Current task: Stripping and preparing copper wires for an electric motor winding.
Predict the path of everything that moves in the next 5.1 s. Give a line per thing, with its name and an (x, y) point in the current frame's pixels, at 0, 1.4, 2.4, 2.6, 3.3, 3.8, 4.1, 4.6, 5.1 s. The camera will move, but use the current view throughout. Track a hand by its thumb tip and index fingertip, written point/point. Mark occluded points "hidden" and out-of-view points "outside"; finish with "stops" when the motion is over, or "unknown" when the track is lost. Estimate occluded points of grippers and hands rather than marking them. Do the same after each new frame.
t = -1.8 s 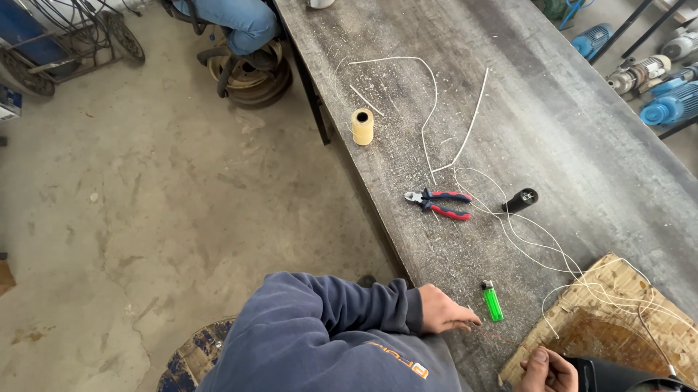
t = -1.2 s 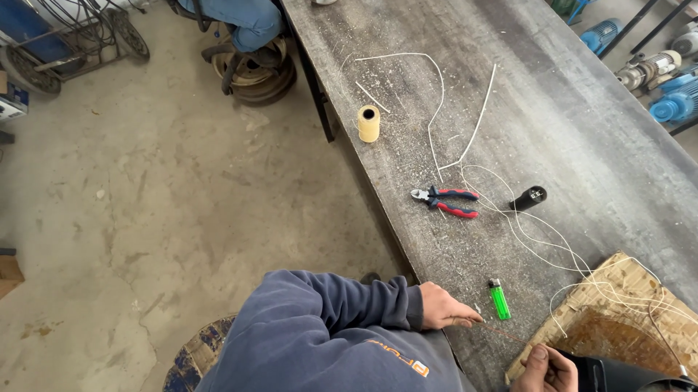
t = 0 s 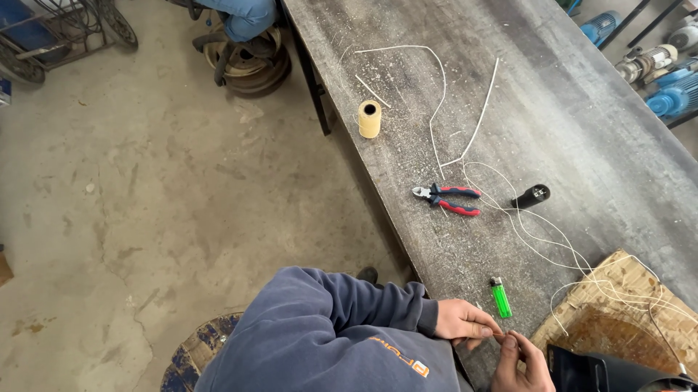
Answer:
short copper wire piece: (501, 335) (501, 332) (501, 327) (500, 327) (482, 321) (467, 316) (467, 318) (473, 323) (480, 330)
left hand: (489, 333)/(501, 339) (474, 318)/(481, 322) (461, 306)/(479, 308) (461, 307)/(478, 309) (464, 320)/(478, 317) (464, 320)/(461, 314) (464, 321)/(460, 315) (461, 316)/(459, 314) (485, 323)/(490, 326)
right hand: (510, 334)/(513, 334) (533, 338)/(529, 336) (534, 340)/(530, 338) (534, 338)/(529, 337) (509, 331)/(525, 325) (471, 323)/(473, 317) (467, 323)/(470, 318) (475, 343)/(479, 342) (474, 338)/(466, 338)

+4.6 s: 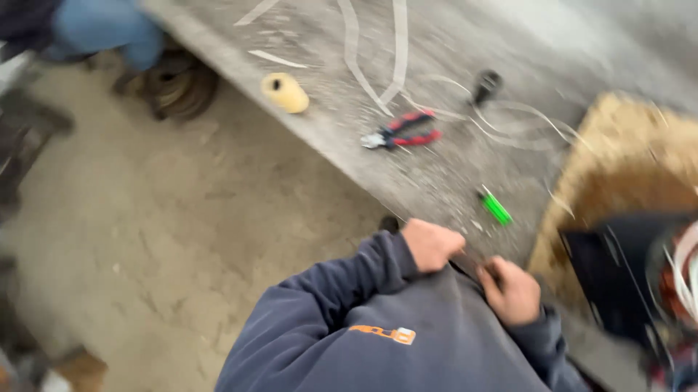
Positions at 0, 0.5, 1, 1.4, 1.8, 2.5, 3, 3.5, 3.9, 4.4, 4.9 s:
short copper wire piece: (469, 256) (476, 261) (434, 202) (460, 245) (460, 263) hidden hidden hidden hidden (475, 305) (473, 310)
red and navy combination pliers: hidden (675, 376) (675, 376) (675, 376) (675, 376) (675, 376) (630, 364) (584, 348) (538, 332) (506, 299) (500, 299)
left hand: (455, 254)/(454, 252) (476, 254)/(483, 254) (432, 179)/(439, 181) (457, 219)/(461, 219) (444, 218)/(458, 221) (463, 241)/(468, 249) (477, 279)/(481, 290) (482, 283)/(486, 294) (481, 291)/(482, 304) (471, 307)/(467, 323) (469, 311)/(465, 324)
right hand: (479, 272)/(483, 269) (473, 271)/(466, 273) (468, 290)/(461, 292) (470, 270)/(466, 267) (466, 272)/(463, 275) outside (623, 365)/(648, 368) outside (513, 331)/(527, 318) (475, 298)/(505, 282) (477, 294)/(493, 283)

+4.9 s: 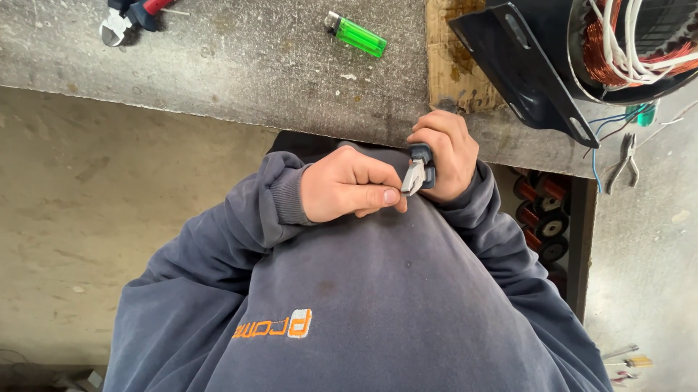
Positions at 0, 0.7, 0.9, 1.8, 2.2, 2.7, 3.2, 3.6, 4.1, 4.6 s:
red and navy combination pliers: (421, 166) (418, 164) (415, 166) (415, 168) (412, 170) (417, 164) (414, 158) (419, 153) (436, 87) (389, 75)
left hand: (394, 199)/(400, 212) (390, 195)/(400, 196) (389, 200)/(399, 205) (391, 206)/(398, 221) (386, 207)/(394, 222) (401, 190)/(414, 193) (396, 192)/(408, 199) (395, 188)/(407, 197) (332, 150)/(338, 140) (317, 135)/(330, 129)
right hand: (405, 154)/(414, 133) (399, 152)/(412, 129) (398, 153)/(409, 131) (397, 149)/(408, 133) (394, 150)/(404, 137) (396, 175)/(409, 137) (394, 164)/(401, 133) (394, 160)/(404, 137) (419, 103)/(440, 75) (382, 102)/(398, 54)

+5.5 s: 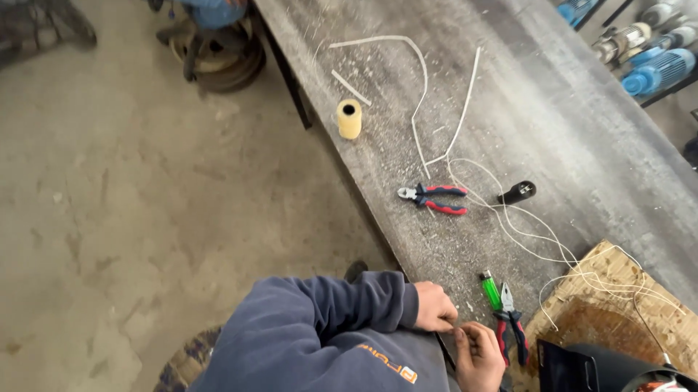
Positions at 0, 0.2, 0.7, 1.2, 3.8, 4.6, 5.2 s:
short copper wire piece: (454, 326) (466, 331) (503, 346) (493, 345) (514, 359) (527, 366) (519, 374)
left hand: (450, 331)/(448, 325) (457, 335)/(454, 328) (472, 345)/(466, 348) (457, 337)/(451, 335) unknown
right hand: (459, 330)/(463, 327) (481, 332)/(485, 331) (489, 349)/(492, 331) (521, 358)/(522, 358) (518, 363)/(526, 358) (536, 381)/(549, 374) outside

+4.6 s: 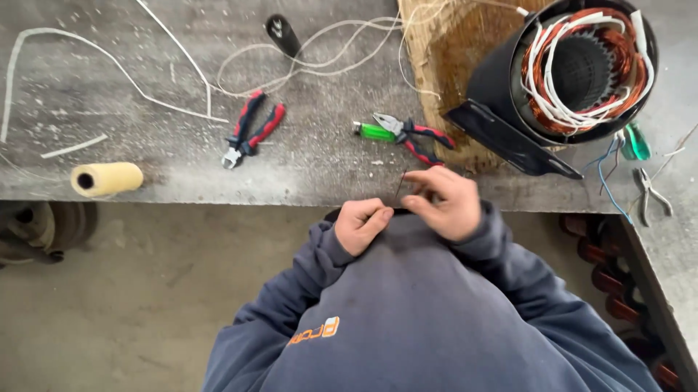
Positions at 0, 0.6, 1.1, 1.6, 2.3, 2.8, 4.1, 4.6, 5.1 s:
short copper wire piece: (399, 188) (398, 203) (397, 216) (391, 210) (359, 208) (377, 219) (379, 217) (379, 220) (385, 218)
red and navy combination pliers: (407, 133) (407, 133) (407, 133) (407, 133) (407, 133) (407, 133) (407, 133) (467, 195) (415, 230)
left hand: (388, 212)/(382, 224) (374, 236)/(355, 244) (376, 235)/(373, 248) (380, 230)/(382, 213) (359, 215)/(367, 214) (374, 226)/(376, 223) stops
right hand: (408, 196)/(409, 180) (448, 170)/(452, 171) (421, 184)/(425, 187) (417, 190)/(417, 194) (385, 212)/(381, 204) (384, 210)/(378, 202) (406, 173)/(418, 137) (448, 230)/(444, 178) (420, 243)/(407, 213)

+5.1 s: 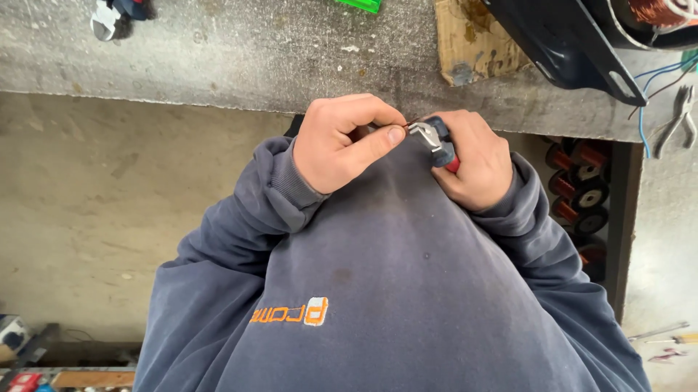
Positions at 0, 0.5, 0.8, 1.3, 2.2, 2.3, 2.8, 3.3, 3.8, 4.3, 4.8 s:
short copper wire piece: (408, 125) (401, 129) (399, 130) (397, 127) (379, 105) (367, 113) (342, 78) (340, 78) (339, 53) (338, 77) (385, 96)
red and navy combination pliers: (440, 144) (433, 140) (431, 140) (429, 142) (438, 121) (424, 125) (401, 100) (393, 104) (389, 97) (350, 127) (385, 152)
left hand: (398, 132)/(400, 128) (396, 137)/(395, 129) (396, 139)/(393, 130) (394, 140)/(395, 133) (381, 161)/(376, 131) (397, 163)/(392, 109) (421, 137)/(405, 68) (404, 133)/(399, 69) (429, 125)/(427, 88) (388, 151)/(385, 147) (408, 182)/(403, 169)
right hand: (438, 159)/(431, 118) (431, 154)/(424, 113) (432, 152)/(423, 115) (428, 151)/(418, 115) (430, 140)/(427, 108) (419, 138)/(417, 106) (396, 115)/(397, 80) (387, 148)/(400, 86) (380, 134)/(397, 78) (446, 128)/(453, 97) (409, 130)/(398, 94)

